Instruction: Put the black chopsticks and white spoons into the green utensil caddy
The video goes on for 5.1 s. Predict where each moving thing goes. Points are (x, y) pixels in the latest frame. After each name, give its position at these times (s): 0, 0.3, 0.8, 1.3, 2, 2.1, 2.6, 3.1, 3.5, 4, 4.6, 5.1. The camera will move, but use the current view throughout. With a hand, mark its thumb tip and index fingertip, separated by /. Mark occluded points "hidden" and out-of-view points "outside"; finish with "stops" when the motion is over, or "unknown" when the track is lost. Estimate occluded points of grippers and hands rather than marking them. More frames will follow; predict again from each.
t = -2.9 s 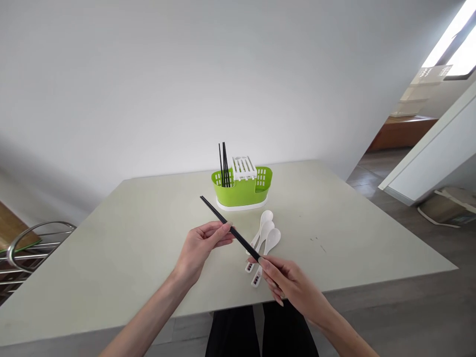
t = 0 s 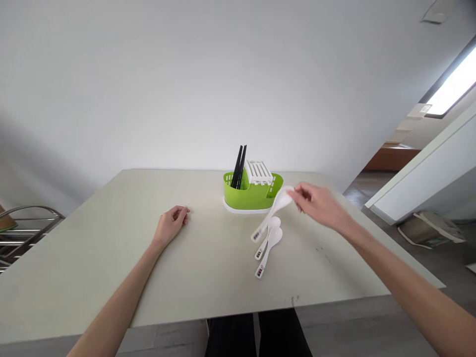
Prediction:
white plastic spoon: (271, 211) (246, 159) (226, 171) (226, 173) stops
white plastic spoon: (268, 249) (268, 249) (268, 249) (268, 249) (268, 249) (268, 249) (268, 251) (257, 197) (245, 170) (226, 174) stops
right hand: (287, 191)/(299, 204) (263, 140)/(267, 148) (229, 172)/(233, 173) (215, 174)/(227, 178) (276, 209)/(294, 219) (283, 219)/(294, 226) (275, 236)/(284, 241) (276, 176)/(282, 184) (254, 150)/(256, 155) (234, 177)/(234, 180) (229, 165)/(241, 178) (279, 228)/(282, 226)

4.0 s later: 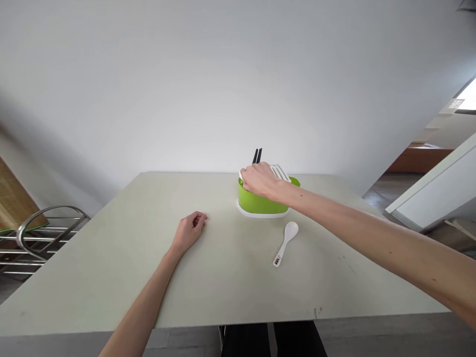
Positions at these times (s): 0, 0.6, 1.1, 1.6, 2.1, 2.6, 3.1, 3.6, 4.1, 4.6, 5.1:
white plastic spoon: (285, 243) (285, 243) (285, 243) (276, 235) (261, 175) (247, 185) (248, 183) (248, 183) (248, 183) hidden hidden
green utensil caddy: (266, 199) (266, 199) (266, 199) (266, 199) (266, 199) (266, 199) (266, 199) (266, 196) (272, 195) (288, 190) (315, 185)
right hand: (251, 179)/(250, 182) (248, 167)/(260, 181) (297, 231)/(300, 230) (285, 211)/(289, 219) (270, 163)/(268, 168) (254, 186)/(249, 186) (272, 191)/(266, 175) (275, 193)/(268, 174) (282, 190)/(277, 173) (298, 181)/(295, 171) (329, 175)/(328, 167)

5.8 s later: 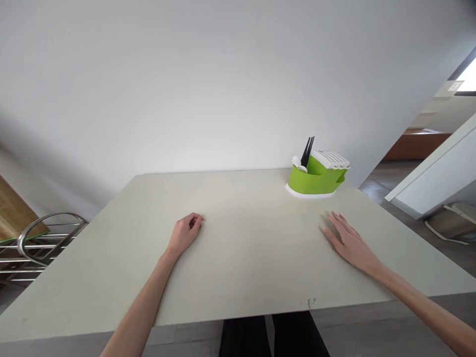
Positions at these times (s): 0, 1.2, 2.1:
left hand: (201, 218)/(202, 225) (211, 225)/(212, 233) (212, 222)/(211, 229)
right hand: (323, 231)/(323, 214) (327, 239)/(325, 225) (330, 201)/(342, 182)

